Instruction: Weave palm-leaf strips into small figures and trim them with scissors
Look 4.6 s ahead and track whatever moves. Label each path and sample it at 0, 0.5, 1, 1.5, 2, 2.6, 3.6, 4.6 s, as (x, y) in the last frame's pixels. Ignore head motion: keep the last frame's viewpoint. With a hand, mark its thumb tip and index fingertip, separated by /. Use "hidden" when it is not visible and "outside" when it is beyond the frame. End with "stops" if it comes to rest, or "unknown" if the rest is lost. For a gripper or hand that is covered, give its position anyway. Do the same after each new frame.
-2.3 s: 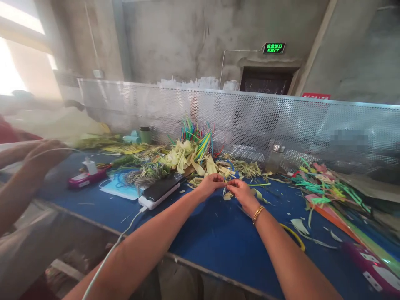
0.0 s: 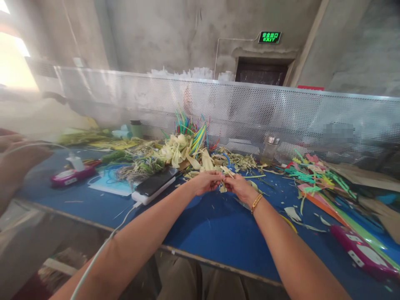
left hand: (224, 178)/(222, 177) (220, 170)/(211, 172) (222, 178)/(216, 175) (222, 178)/(216, 174) (222, 179)/(218, 173) (222, 179)/(221, 175) (222, 173)/(217, 174) (226, 180)/(223, 179)
right hand: (222, 181)/(223, 181) (227, 186)/(228, 184) (221, 179)/(222, 181) (220, 178)/(223, 179) (221, 178)/(222, 180) (223, 177)/(226, 178) (227, 173)/(225, 173) (225, 171)/(226, 173)

